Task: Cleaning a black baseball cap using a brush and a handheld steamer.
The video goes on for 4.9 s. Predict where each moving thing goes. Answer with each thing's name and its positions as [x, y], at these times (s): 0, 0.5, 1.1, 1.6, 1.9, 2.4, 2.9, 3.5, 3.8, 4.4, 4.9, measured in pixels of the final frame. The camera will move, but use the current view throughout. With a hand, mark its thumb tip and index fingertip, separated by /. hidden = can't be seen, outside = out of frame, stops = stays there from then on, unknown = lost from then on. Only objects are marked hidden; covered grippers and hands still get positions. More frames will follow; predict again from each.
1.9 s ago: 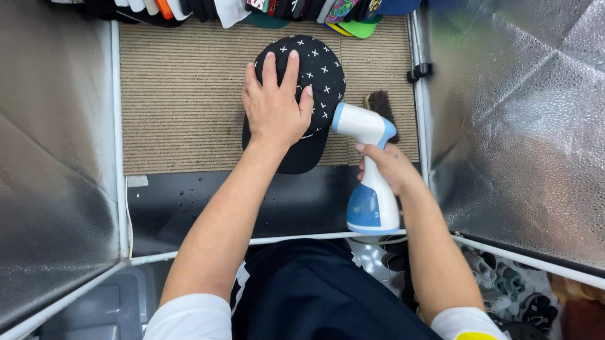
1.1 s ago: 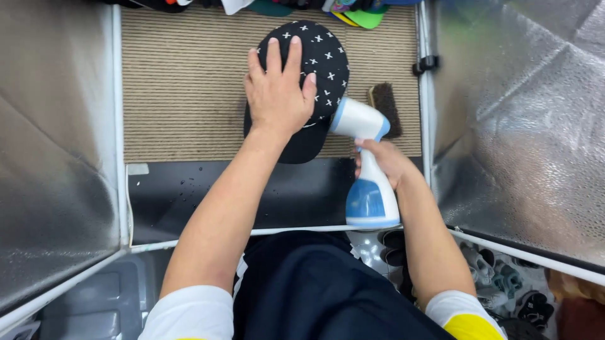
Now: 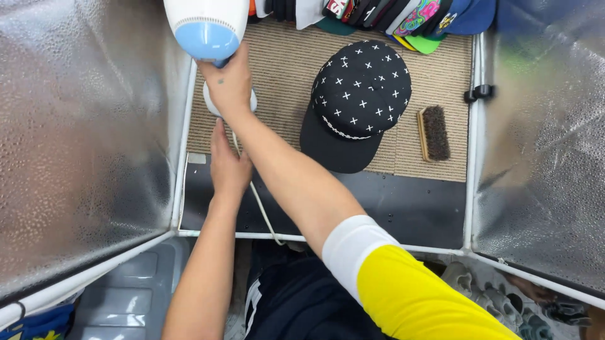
black cap with white crosses: [355, 104] [355, 104] [355, 104] [355, 110] [351, 115] [356, 112] [361, 113] [358, 114] [358, 114] [356, 117] [362, 115]
wooden brush with dark bristles: [434, 133] [434, 133] [434, 133] [439, 117] [428, 132] [408, 95] [422, 81] [425, 82] [421, 80] [372, 67] [413, 127]
left hand: [247, 144]/[218, 121] [238, 124]/[227, 105] [325, 112]/[302, 87] [323, 117]/[299, 109] [315, 144]/[314, 133] [382, 143]/[383, 117] [381, 143]/[376, 120] [377, 145]/[377, 121] [377, 147]/[378, 122] [377, 144]/[375, 123] [362, 146]/[380, 122]
right hand: [198, 59]/[225, 46] [213, 76]/[233, 55] [414, 89]/[423, 89] [432, 103]/[449, 102] [423, 147]/[439, 141] [405, 115]/[446, 80] [422, 65]/[426, 67] [430, 86]/[441, 70] [417, 96]/[427, 76] [382, 78]/[382, 60] [412, 130]/[426, 121]

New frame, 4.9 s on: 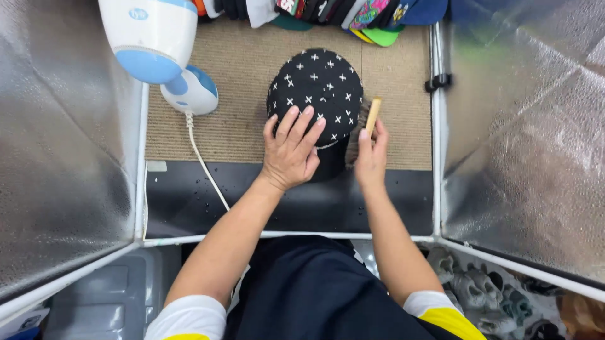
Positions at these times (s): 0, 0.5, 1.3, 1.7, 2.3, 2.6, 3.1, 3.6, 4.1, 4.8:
wooden brush with dark bristles: [369, 123] [364, 136] [291, 60] [284, 39] [294, 46] [299, 50] [250, 115] [268, 113] [310, 86] [318, 50]
left hand: [313, 146]/[326, 121] [310, 144]/[323, 117] [323, 77]/[294, 36] [295, 51]/[295, 25] [276, 51]/[273, 43] [304, 72]/[307, 46] [252, 117]/[244, 106] [277, 134]/[260, 104] [317, 114]/[312, 90] [320, 77]/[312, 67]
right hand: [363, 126]/[378, 116] [358, 151]/[376, 131] [286, 140]/[306, 93] [311, 129]/[315, 114] [311, 130]/[313, 115] [311, 131]/[313, 115] [318, 114]/[318, 111] [319, 100]/[326, 105] [322, 102]/[328, 109] [318, 114]/[324, 111]

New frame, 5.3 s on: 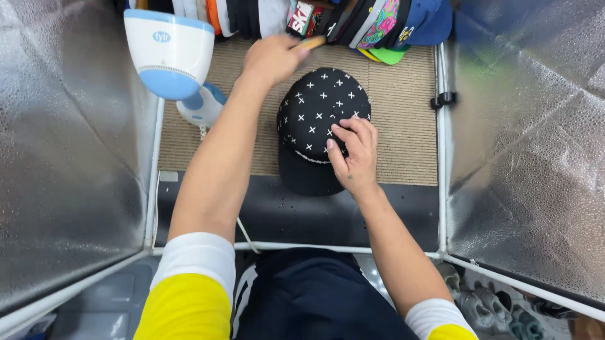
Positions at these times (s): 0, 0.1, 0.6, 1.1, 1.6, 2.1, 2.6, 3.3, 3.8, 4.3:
wooden brush with dark bristles: [304, 47] [357, 72] [342, 81] [271, 120] [271, 141] [306, 111] [306, 58] [343, 109] [310, 80] [342, 121]
left hand: [305, 49]/[301, 45] [350, 85]/[358, 62] [345, 99]/[345, 80] [276, 135]/[262, 120] [275, 146]/[264, 138] [311, 138]/[299, 113] [316, 80]/[308, 55] [332, 139]/[317, 110] [331, 161]/[319, 138] [319, 105]/[324, 93]
right hand: [331, 140]/[333, 129] [332, 140]/[334, 129] [333, 140]/[334, 132] [330, 142]/[333, 129] [331, 140]/[333, 130] [332, 141]/[334, 129] [338, 142]/[335, 135] [334, 137]/[344, 108] [312, 97]/[311, 74] [347, 147]/[348, 119]

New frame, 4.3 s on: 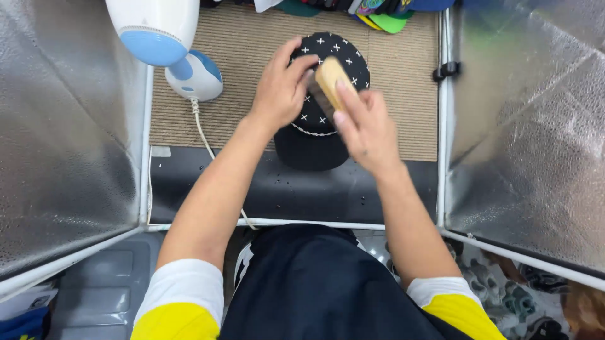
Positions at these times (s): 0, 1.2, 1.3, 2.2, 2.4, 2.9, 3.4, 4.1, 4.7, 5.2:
wooden brush with dark bristles: [334, 89] [364, 149] [292, 178] [390, 146] [364, 143] [365, 143] [358, 126] [370, 93] [332, 44] outside
left hand: [309, 71]/[314, 58] [301, 69]/[307, 50] [301, 70]/[308, 50] [300, 68]/[307, 47] [299, 68]/[307, 46] [297, 69]/[305, 46] [290, 70]/[275, 37] [289, 138]/[283, 131] stops
right hand: [339, 116]/[340, 86] [363, 171]/[369, 150] [299, 197]/[295, 180] [381, 162]/[397, 141] [358, 160]/[368, 139] [366, 157]/[372, 135] [351, 152]/[367, 122] [370, 92]/[374, 85] [339, 81]/[340, 48] [354, 8]/outside

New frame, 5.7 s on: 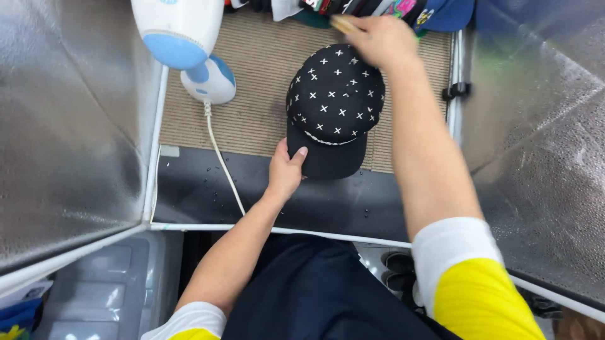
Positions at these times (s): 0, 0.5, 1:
wooden brush with dark bristles: [350, 28] [377, 56] [403, 81]
right hand: [348, 33]/[345, 20] [275, 100]/[284, 99] [385, 76]/[391, 86]

